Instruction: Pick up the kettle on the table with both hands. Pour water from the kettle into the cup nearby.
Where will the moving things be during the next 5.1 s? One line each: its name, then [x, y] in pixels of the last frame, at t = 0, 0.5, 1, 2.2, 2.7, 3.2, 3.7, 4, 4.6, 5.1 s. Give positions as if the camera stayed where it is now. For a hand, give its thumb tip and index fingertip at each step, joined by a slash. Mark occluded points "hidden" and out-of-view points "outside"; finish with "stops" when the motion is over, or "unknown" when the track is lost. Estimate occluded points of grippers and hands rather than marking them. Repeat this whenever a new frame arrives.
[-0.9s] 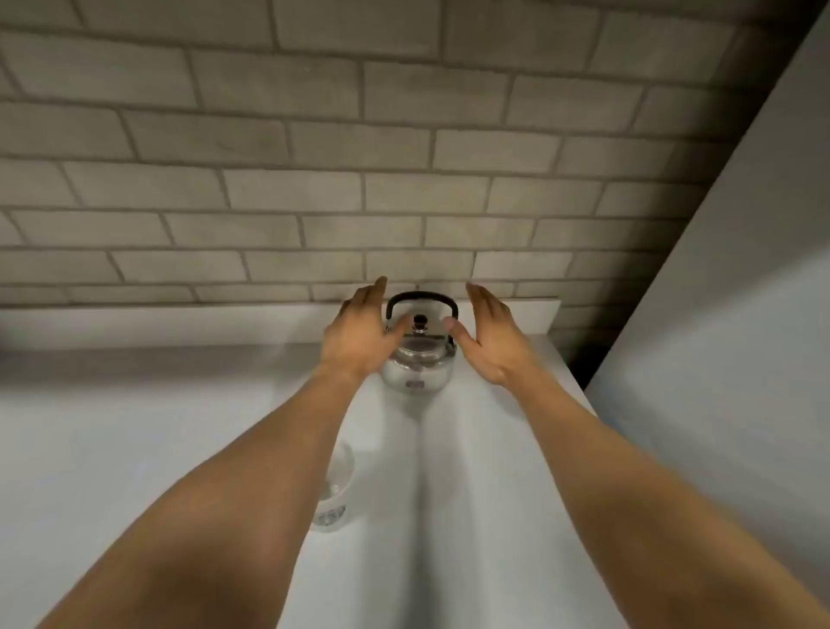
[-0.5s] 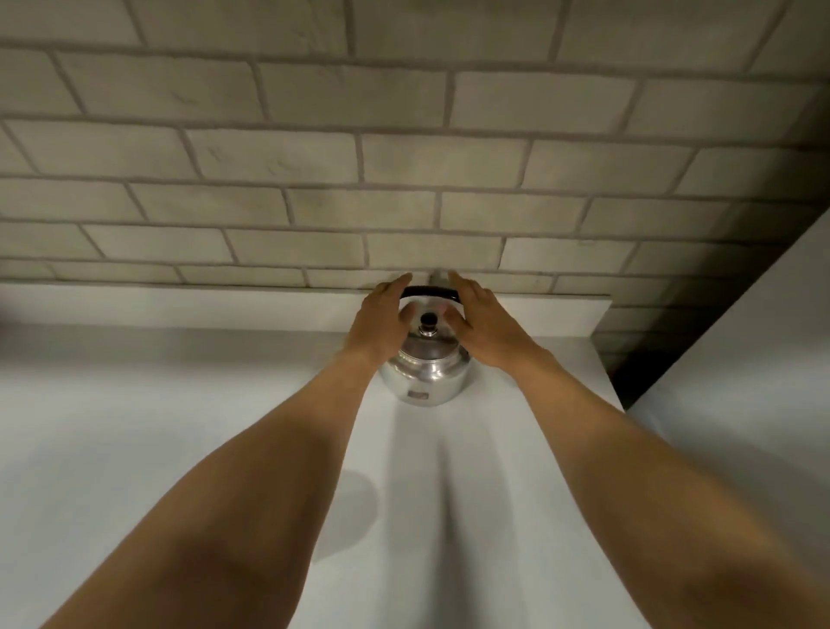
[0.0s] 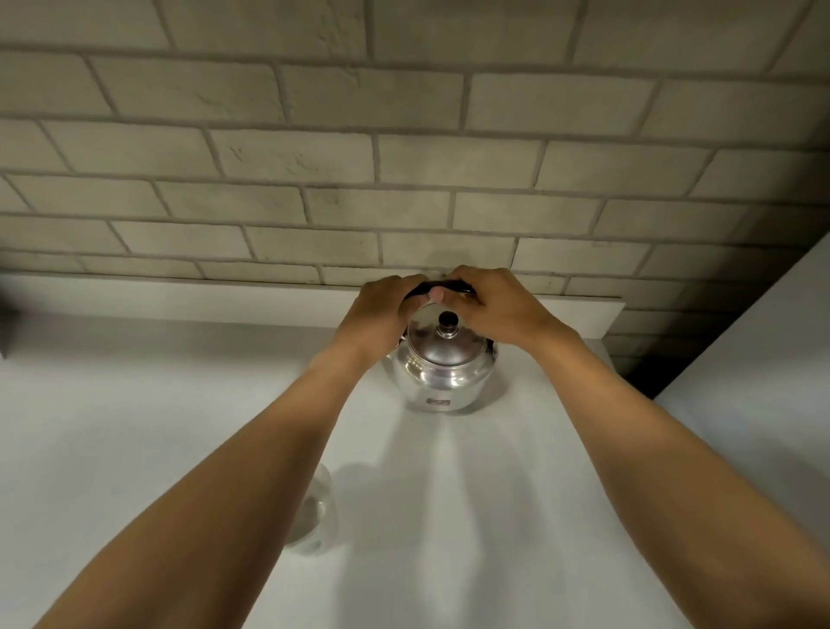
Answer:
silver metal kettle with black handle: [444, 358] [455, 460] [452, 523] [454, 527] [455, 521] [453, 514] [451, 506] [448, 508] [442, 510] [441, 506]
left hand: [427, 292]/[434, 292] [434, 485]/[426, 438] [447, 560]/[422, 479] [416, 537]/[380, 462] [417, 534]/[375, 457] [413, 528]/[371, 450] [409, 526]/[369, 449] [404, 528]/[365, 450] [399, 532]/[365, 457] [397, 526]/[363, 454]
right hand: [436, 286]/[442, 296] [439, 366]/[463, 378] [417, 434]/[438, 435] [264, 469]/[316, 434] [252, 467]/[310, 427] [247, 461]/[305, 417] [244, 456]/[306, 419] [240, 459]/[305, 421] stops

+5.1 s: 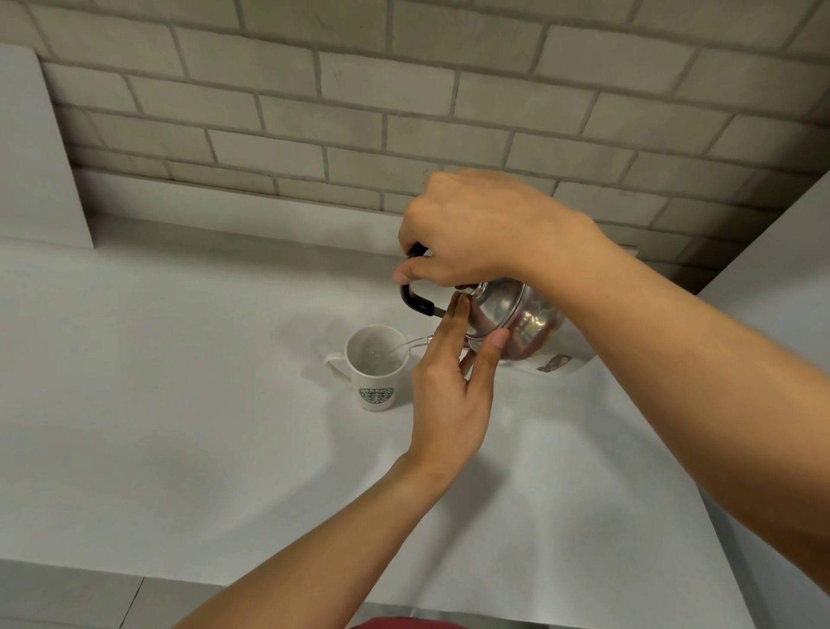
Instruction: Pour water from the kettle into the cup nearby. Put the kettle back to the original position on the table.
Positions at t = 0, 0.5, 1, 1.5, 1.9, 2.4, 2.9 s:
silver metal kettle with black handle: [524, 318] [516, 330] [507, 338] [521, 360] [504, 318] [477, 271] [472, 262]
left hand: [493, 328]/[463, 290] [490, 341]/[458, 297] [459, 318]/[443, 315] [499, 295]/[514, 265] [489, 255]/[503, 241] [459, 221]/[472, 211] [457, 211]/[464, 204]
right hand: [391, 268]/[428, 254] [394, 272]/[421, 263] [479, 253]/[481, 256] [528, 285]/[521, 278] [552, 266]/[537, 239] [509, 227]/[497, 213] [506, 218]/[491, 203]

